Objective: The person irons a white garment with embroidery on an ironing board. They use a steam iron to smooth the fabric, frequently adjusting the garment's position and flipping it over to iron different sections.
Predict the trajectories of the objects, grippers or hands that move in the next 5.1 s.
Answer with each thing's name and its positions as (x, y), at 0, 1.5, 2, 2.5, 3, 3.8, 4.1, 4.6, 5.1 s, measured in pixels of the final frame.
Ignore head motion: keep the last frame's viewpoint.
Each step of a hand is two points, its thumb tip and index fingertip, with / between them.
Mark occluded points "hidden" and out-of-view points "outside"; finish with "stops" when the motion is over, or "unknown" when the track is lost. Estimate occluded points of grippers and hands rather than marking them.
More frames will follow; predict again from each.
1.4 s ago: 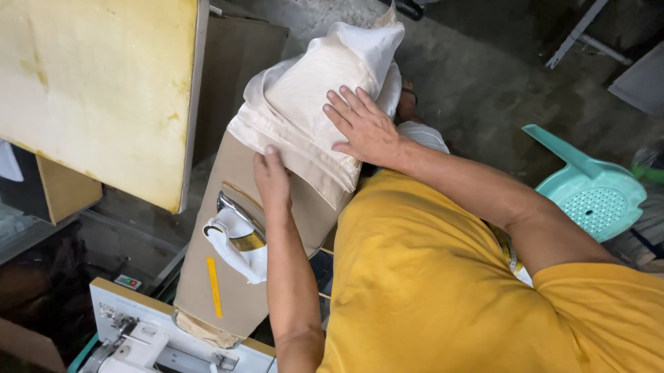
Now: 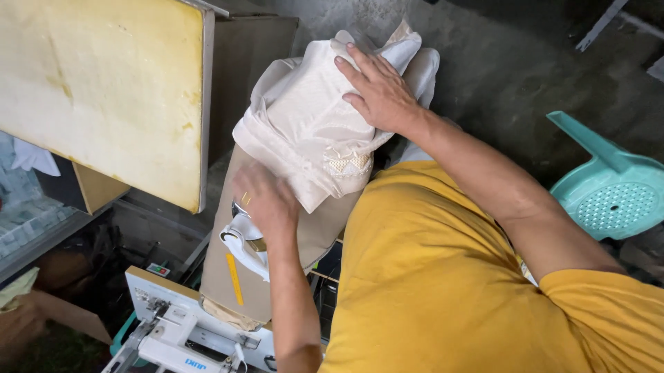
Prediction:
white embroidered garment: (327, 119) (348, 125) (350, 124) (351, 122) (347, 120) (354, 115) (347, 105) (323, 102) (317, 95)
chrome iron with white handle: (247, 238) (306, 99) (305, 94) (310, 99) (324, 80) (315, 90) (268, 94) (243, 231) (260, 242)
left hand: (279, 181)/(255, 167) (328, 117)/(287, 102) (326, 117)/(289, 99) (330, 100)/(293, 79) (350, 83)/(308, 56) (348, 70)/(305, 45) (285, 77)/(244, 73) (233, 227)/(217, 234) (249, 240)/(240, 245)
right hand: (345, 98)/(337, 62) (376, 76)/(361, 68) (378, 74)/(362, 82) (377, 72)/(361, 84) (377, 80)/(356, 83) (340, 179)/(333, 158) (326, 183)/(314, 143) (300, 169)/(281, 140) (251, 145)/(239, 107)

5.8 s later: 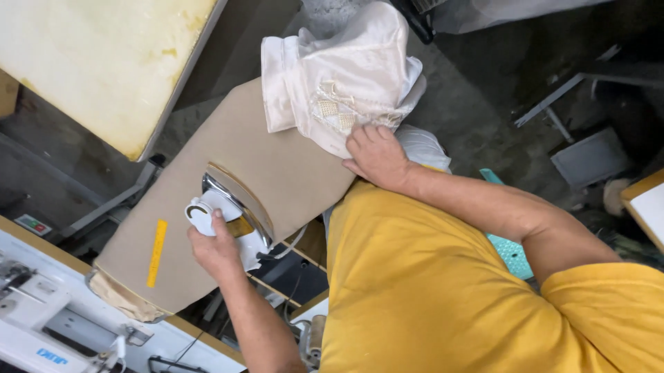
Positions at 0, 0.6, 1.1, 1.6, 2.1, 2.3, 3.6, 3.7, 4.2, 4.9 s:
white embroidered garment: (342, 81) (328, 76) (326, 86) (330, 86) (333, 94) (335, 100) (328, 103) (327, 101) (324, 109) (336, 112)
chrome iron with white handle: (232, 220) (224, 213) (233, 220) (229, 222) (231, 230) (231, 230) (234, 224) (233, 223) (262, 181) (334, 98)
left hand: (217, 211)/(205, 226) (210, 205)/(196, 218) (227, 225)/(210, 226) (248, 224)/(218, 230) (330, 178)/(332, 182) (307, 191)/(311, 189) (229, 223)/(206, 230) (227, 225)/(212, 231) (261, 198)/(233, 193) (349, 112)/(316, 107)
right hand: (344, 162)/(350, 136) (277, 124)/(282, 126) (299, 146)/(301, 139) (314, 148)/(316, 143) (302, 153)/(305, 150) (303, 156)/(302, 154) (324, 182)/(309, 146) (322, 181)/(307, 147) (371, 99)/(372, 70) (399, 64)/(395, 39)

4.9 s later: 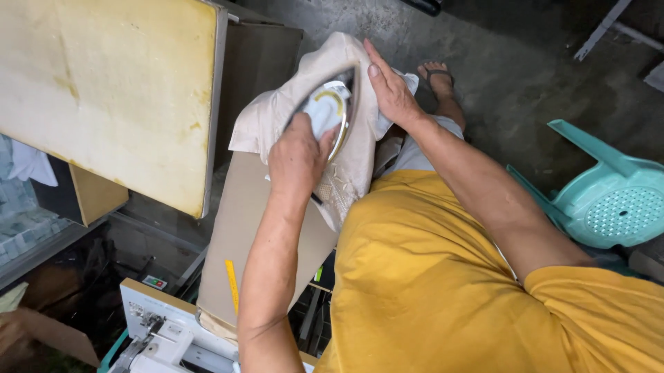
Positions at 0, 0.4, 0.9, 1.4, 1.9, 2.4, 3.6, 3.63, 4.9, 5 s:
chrome iron with white handle: (316, 122) (321, 119) (315, 105) (315, 100) (317, 133) (317, 104) (334, 78) (333, 78) (303, 122) (309, 121)
left hand: (337, 128)/(307, 133) (339, 132)/(308, 135) (332, 117)/(303, 124) (330, 116)/(296, 117) (341, 149)/(304, 145) (331, 120)/(298, 120) (351, 91)/(317, 101) (352, 90)/(318, 100) (307, 129)/(281, 137) (314, 128)/(287, 135)
right hand: (373, 65)/(367, 41) (383, 69)/(373, 63) (383, 69)/(373, 68) (378, 56)/(363, 43) (389, 89)/(387, 90) (387, 91)/(389, 95) (384, 67)/(370, 70) (385, 67)/(369, 72) (352, 126)/(349, 83) (353, 125)/(352, 82)

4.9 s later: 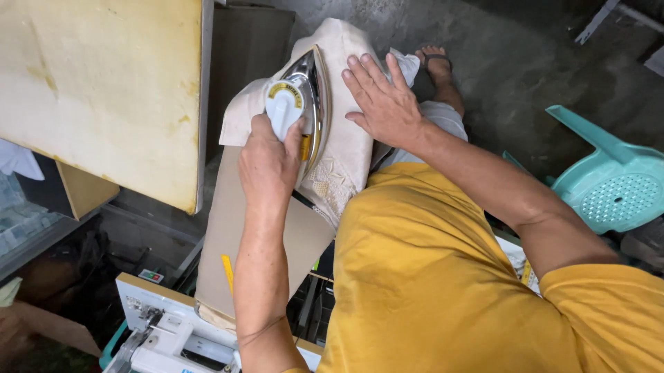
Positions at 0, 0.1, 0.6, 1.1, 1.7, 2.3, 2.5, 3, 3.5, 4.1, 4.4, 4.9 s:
white embroidered garment: (330, 122) (331, 121) (333, 121) (333, 120) (330, 122) (321, 119) (323, 117) (317, 120) (306, 120) (302, 123) (307, 118) (309, 117)
chrome iron with white handle: (296, 114) (303, 113) (323, 97) (326, 106) (307, 112) (247, 249) (232, 251) (230, 253) (230, 253) (230, 253) (230, 253) (241, 250)
left hand: (300, 122)/(273, 131) (307, 121)/(279, 128) (342, 110)/(307, 119) (343, 116)/(308, 119) (324, 109)/(292, 113) (239, 245)/(234, 251) (258, 232)/(233, 237) (284, 151)/(254, 157) (241, 152)/(247, 158) (275, 174)/(265, 173) (248, 234)/(218, 244) (245, 240)/(245, 248)
right hand: (347, 117)/(343, 71) (348, 116)/(347, 70) (383, 80)/(379, 57) (384, 76)/(372, 59) (381, 74)/(371, 60) (386, 75)/(370, 55) (392, 72)/(385, 74) (393, 52)/(390, 53) (352, 32)/(353, 29) (334, 106)/(318, 78) (332, 172)/(311, 143) (330, 202)/(306, 178)

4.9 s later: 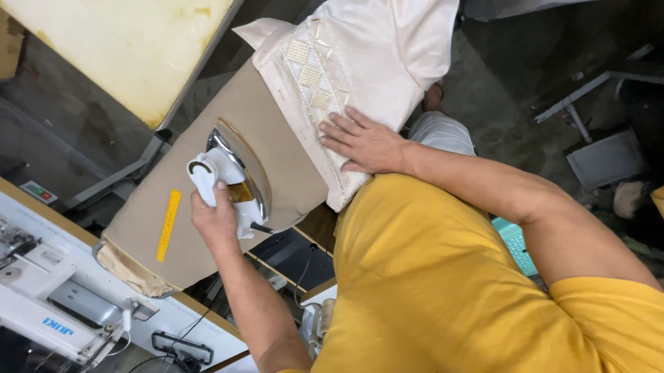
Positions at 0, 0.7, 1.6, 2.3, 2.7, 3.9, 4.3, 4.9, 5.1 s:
white embroidered garment: (353, 78) (368, 82) (361, 81) (364, 74) (365, 76) (366, 64) (367, 70) (374, 77) (372, 75)
chrome iron with white handle: (230, 186) (368, 97) (373, 73) (378, 93) (381, 60) (390, 92) (379, 82) (397, 62) (389, 73)
left hand: (220, 182)/(213, 191) (355, 106)/(324, 101) (363, 92)/(329, 89) (364, 114)/(330, 104) (365, 83)/(329, 82) (377, 130)/(341, 117) (357, 114)/(324, 109) (370, 91)/(334, 90) (365, 97)/(331, 98)
right hand: (336, 171)/(322, 138) (373, 155)/(369, 142) (436, 30)/(442, 9) (447, 21)/(437, 8) (444, 27)/(442, 8) (472, 36)/(468, 33) (460, 51)/(461, 55) (447, 14)/outside (440, 16)/(432, 15)

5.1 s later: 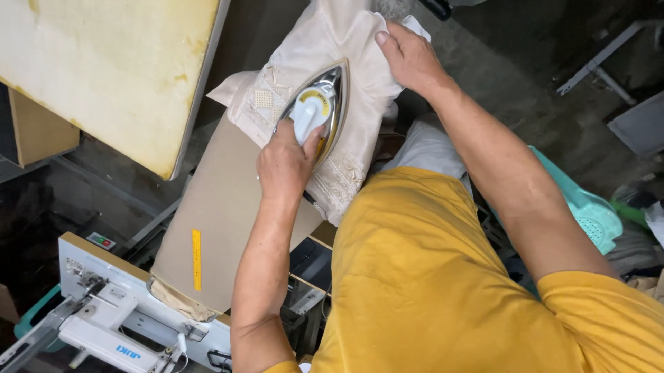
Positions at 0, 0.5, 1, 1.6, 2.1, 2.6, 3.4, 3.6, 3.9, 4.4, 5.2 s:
white embroidered garment: (332, 102) (331, 103) (318, 105) (316, 96) (294, 118) (311, 112) (318, 105) (314, 102) (321, 98) (317, 104) (336, 102)
chrome iron with white handle: (311, 116) (312, 98) (284, 185) (247, 229) (242, 227) (245, 221) (222, 217) (223, 220) (212, 224) (242, 165) (302, 97)
left hand: (321, 128)/(293, 133) (321, 111)/(294, 112) (283, 197)/(264, 197) (233, 234)/(233, 243) (230, 235)/(229, 239) (234, 224)/(228, 228) (211, 224)/(205, 231) (213, 227)/(206, 233) (201, 234)/(193, 237) (240, 186)/(220, 183) (311, 120)/(277, 108)
right hand: (381, 36)/(379, 33) (389, 36)/(384, 17) (363, 78)/(347, 61) (258, 144)/(261, 146) (281, 76)/(280, 77) (342, 17)/(348, 8) (304, 173)/(279, 151) (298, 154)/(270, 152) (289, 159)/(272, 160) (359, 98)/(352, 85) (389, 39)/(379, 27)

